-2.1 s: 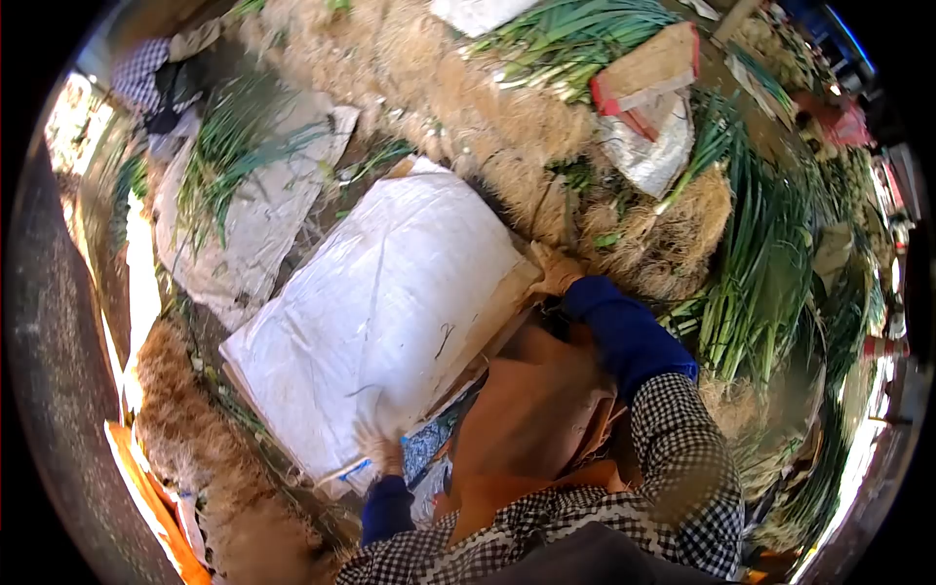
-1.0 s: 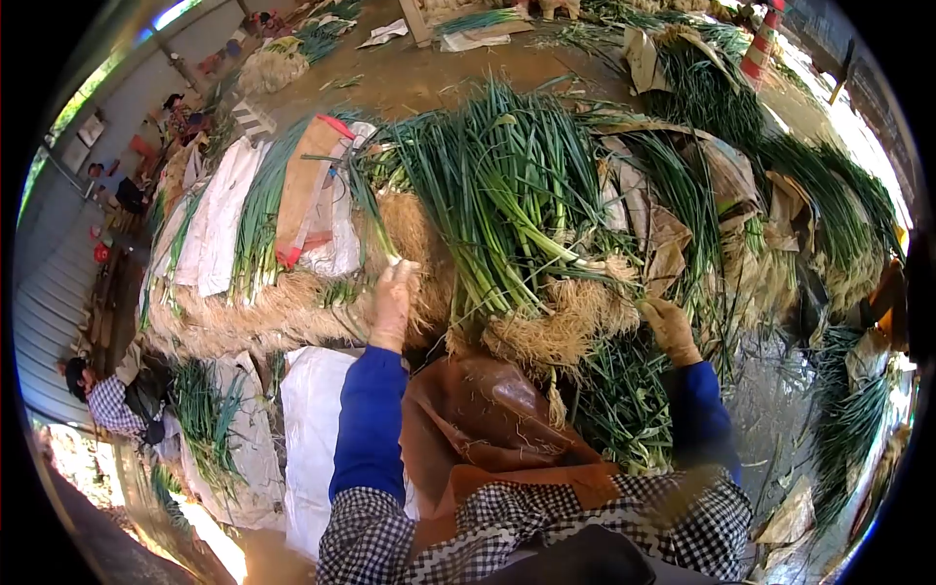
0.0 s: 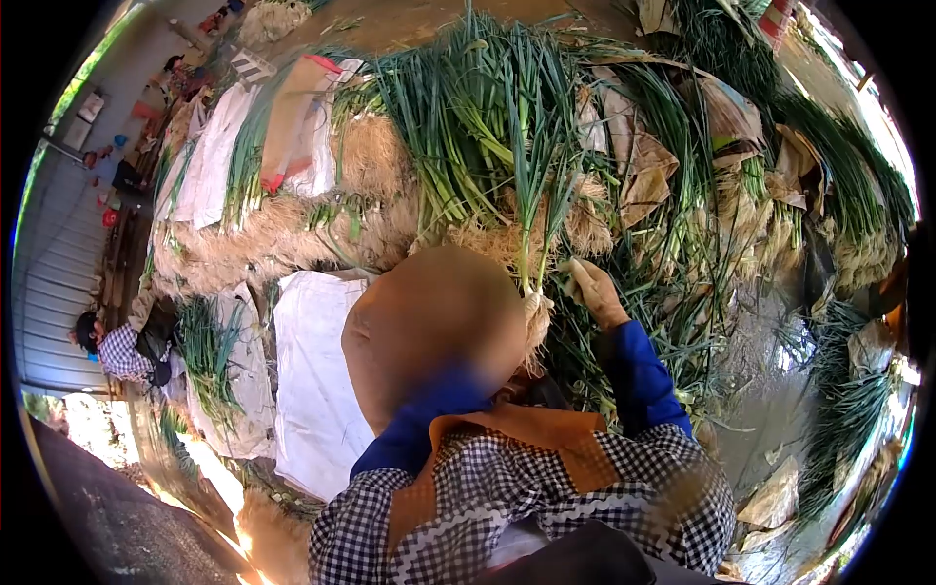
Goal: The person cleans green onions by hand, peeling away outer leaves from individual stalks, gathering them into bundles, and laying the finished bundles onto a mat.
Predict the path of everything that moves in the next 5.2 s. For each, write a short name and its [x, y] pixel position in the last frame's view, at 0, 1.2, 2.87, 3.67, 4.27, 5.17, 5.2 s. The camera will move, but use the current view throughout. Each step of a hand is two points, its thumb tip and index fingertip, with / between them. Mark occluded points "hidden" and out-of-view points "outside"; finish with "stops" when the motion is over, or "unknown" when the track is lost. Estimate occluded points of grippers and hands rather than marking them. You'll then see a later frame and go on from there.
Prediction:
small bunch of green onions: [532, 212] [586, 256] [480, 226] [451, 235] [462, 237] [460, 233] [466, 230]
left hand: [535, 295]/[552, 304] [540, 328]/[552, 326] [521, 311]/[525, 296] [490, 308]/[509, 307] [497, 314]/[511, 308] [495, 312]/[494, 297] [501, 316]/[499, 297]
right hand: [573, 266]/[562, 270] [582, 298]/[562, 293] [516, 289]/[513, 282] [639, 296]/[650, 300] [519, 267]/[530, 281] [600, 307]/[615, 307] [596, 303]/[613, 297]

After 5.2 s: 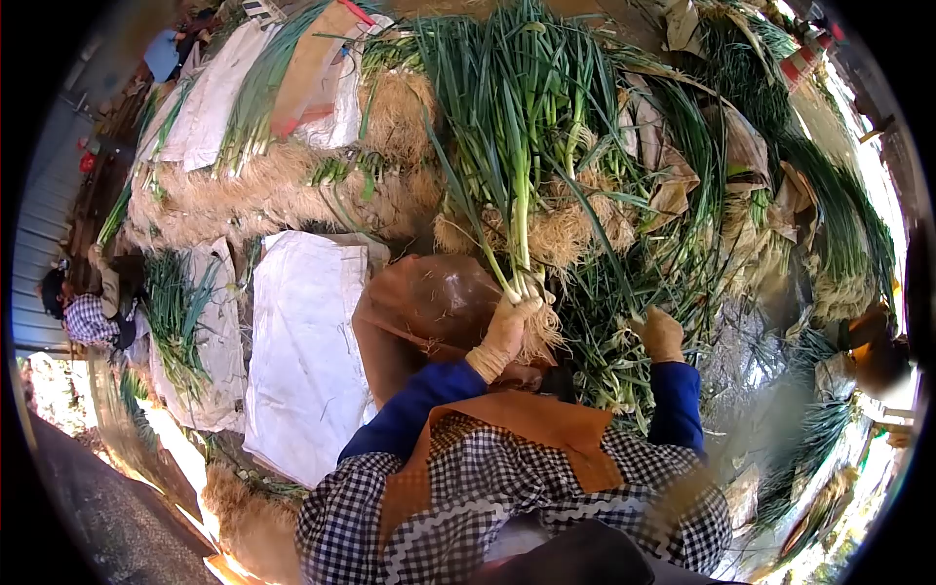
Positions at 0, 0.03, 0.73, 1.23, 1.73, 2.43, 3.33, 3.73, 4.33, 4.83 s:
white woven sack mat: [304, 354] [304, 354] [304, 354] [304, 354] [304, 354] [304, 354] [304, 354] [304, 354] [300, 337] [285, 324]
small bunch of green onions: [512, 212] [519, 210] [529, 213] [525, 214] [520, 212] [523, 199] [486, 204] [491, 227] [525, 103] [527, 57]
left hand: [533, 298]/[532, 282] [539, 302]/[537, 282] [537, 300]/[540, 287] [538, 300]/[533, 272] [527, 301]/[528, 276] [520, 285]/[535, 267] [499, 289]/[507, 273] [511, 335]/[507, 315] [415, 269]/[413, 253] [258, 199]/[250, 198]
right hand: [624, 304]/[636, 305] [621, 300]/[635, 296] [538, 284]/[542, 296] [544, 291]/[553, 272] [677, 316]/[671, 335] [535, 277]/[527, 237] [616, 344]/[623, 336] [527, 260]/[525, 267] [570, 222]/[573, 215] [559, 194]/[562, 193]

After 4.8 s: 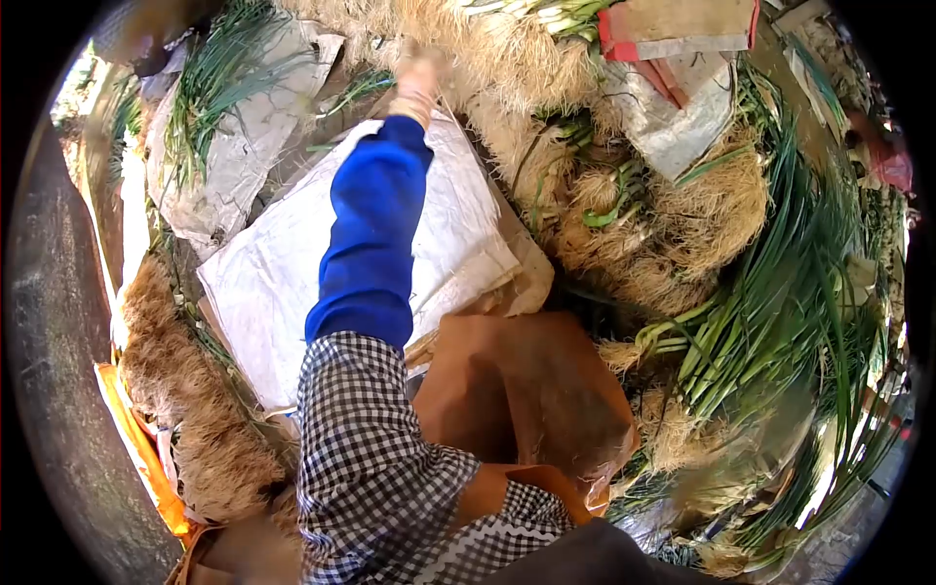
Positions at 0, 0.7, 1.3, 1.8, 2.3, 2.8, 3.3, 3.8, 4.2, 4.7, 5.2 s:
white woven sack mat: [351, 252] [339, 238] [330, 263] stops
small bunch of green onions: [834, 402] [824, 399] [808, 406] [266, 330] [297, 308] [311, 346] stops
thick bunch of green onions: hidden hidden hidden hidden [746, 387] [770, 445] [697, 420] [691, 423] [689, 418] [692, 457] [684, 456]
left hand: [450, 57]/[437, 40] [456, 152]/[450, 151] [443, 372]/[422, 331] [326, 379]/[327, 373] [349, 375]/[347, 369] [663, 544]/[684, 484] [619, 477]/[629, 459] [627, 473]/[634, 458] [623, 491]/[629, 488] [623, 483]/[626, 491] [615, 493]/[618, 493]
right hand: [722, 466]/[720, 450] [735, 451]/[730, 443] [726, 469]/[774, 407] [372, 419]/[360, 381] [707, 439]/[716, 428] [736, 483]/[735, 458] [680, 454]/[668, 445] [667, 510]/[668, 502] [675, 432]/[657, 421] [654, 531]/[643, 533] [663, 509]/[652, 511]

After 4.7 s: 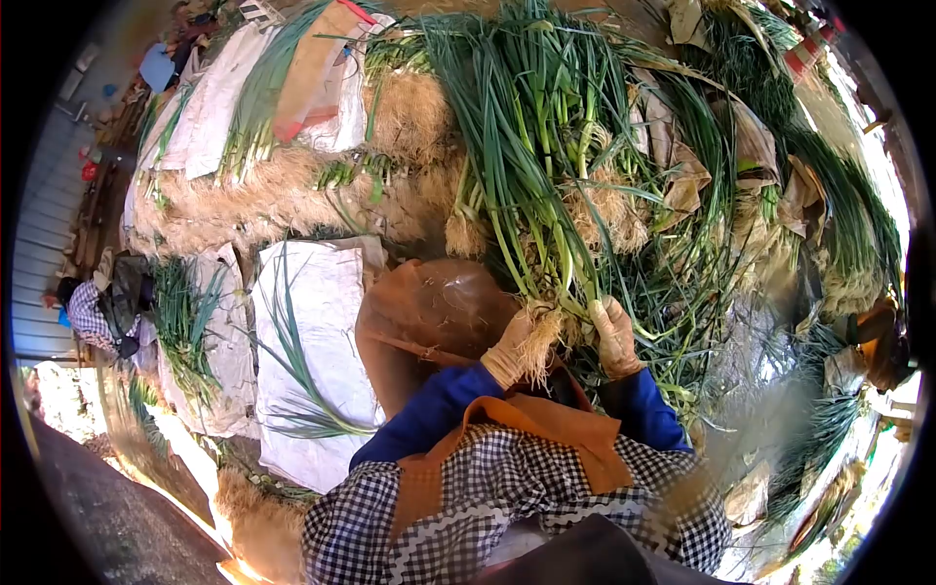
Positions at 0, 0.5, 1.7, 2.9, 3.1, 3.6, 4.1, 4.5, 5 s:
thick bunch of green onions: [524, 219] [520, 226] [507, 218] [508, 215] [504, 221] stops
left hand: [541, 300]/[554, 303] [544, 313]/[553, 312] [536, 309]/[546, 306] [527, 315]/[544, 319] [529, 315]/[542, 320] [538, 313]/[544, 301] [535, 310]/[545, 307] [535, 312]/[546, 310] [536, 312]/[543, 303]
right hand: [595, 300]/[591, 313] [581, 278]/[570, 288] [591, 316]/[599, 313] [513, 242]/[508, 247] [515, 243]/[513, 247] [519, 251]/[518, 216] [790, 340]/[782, 334] [711, 396]/[715, 395] [553, 253]/[560, 257]

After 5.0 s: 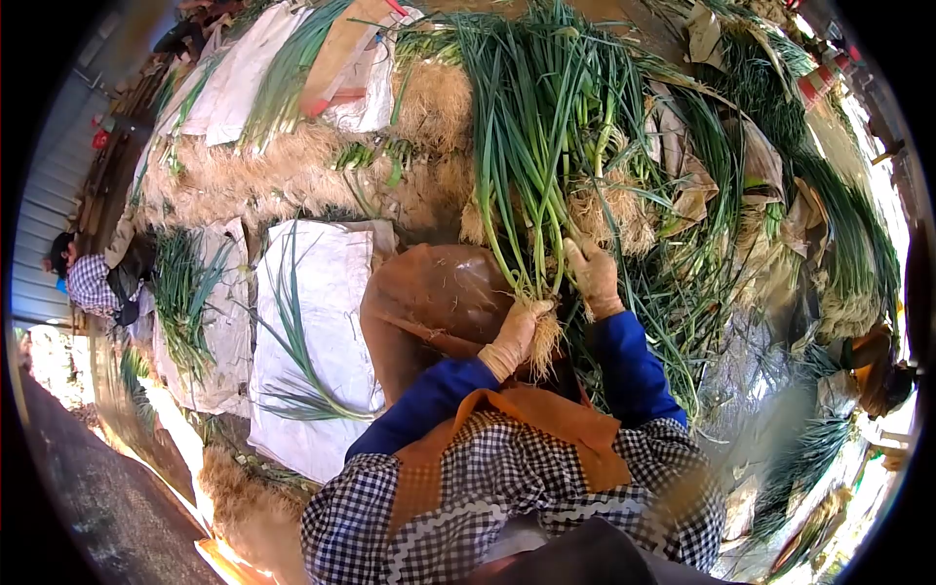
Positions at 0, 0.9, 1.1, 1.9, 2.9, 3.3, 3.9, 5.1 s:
thick bunch of green onions: [526, 212] [527, 210] [522, 203] [526, 212] [531, 202] stops
left hand: [547, 300]/[553, 293] [539, 315]/[548, 298] [531, 310]/[553, 286] [532, 301]/[550, 287] [538, 280]/[557, 275] [528, 266]/[550, 260] [534, 258]/[551, 266] [537, 265]/[555, 267]
right hand: [567, 243]/[572, 250] [567, 320]/[566, 316] [657, 331]/[654, 345] [599, 340]/[606, 338] [649, 343]/[648, 348] [566, 347]/[571, 342] [568, 295]/[569, 272] [643, 359]/[644, 358]

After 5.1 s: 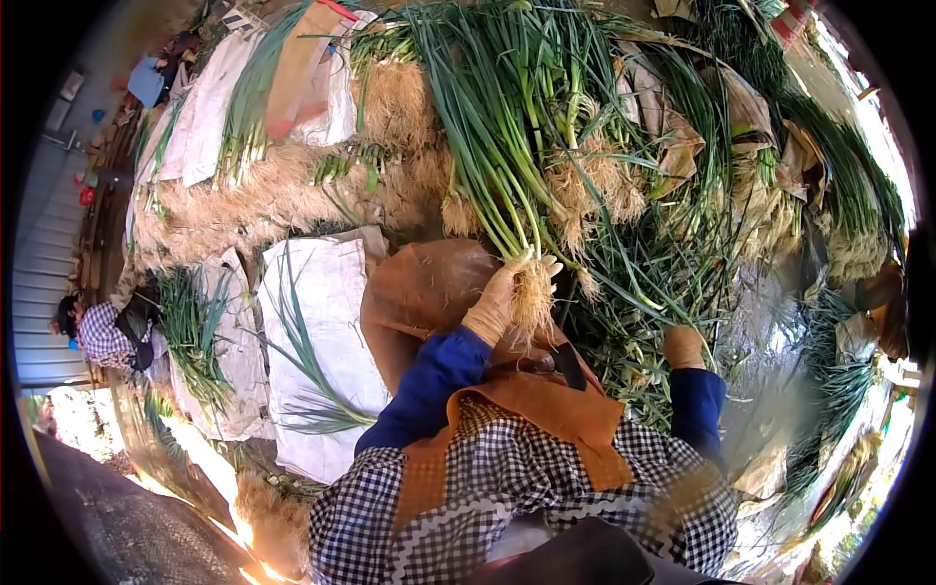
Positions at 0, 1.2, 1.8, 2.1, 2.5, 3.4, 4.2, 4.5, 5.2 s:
thick bunch of green onions: [500, 183] [473, 214] [483, 209] [482, 210] [482, 208] [463, 202] [463, 210] [458, 204] [439, 206]
single green onion stalk: hidden hidden hidden hidden hidden [527, 163] [510, 157] [514, 215] [510, 141]
left hand: [522, 249]/[541, 249] [542, 290]/[550, 290] [530, 282]/[534, 292] [529, 280]/[538, 282] [532, 281]/[540, 284] [510, 273]/[525, 264] [513, 276]/[519, 281] [503, 271]/[514, 271] [525, 271]/[541, 262]
right hand: [648, 330]/[650, 328] [550, 256]/[564, 262] [551, 239]/[542, 228] [556, 330]/[575, 333] [566, 254]/[540, 253] [565, 244]/[573, 244] [522, 210]/[521, 225] [556, 323]/[573, 334] [529, 196]/[535, 210]

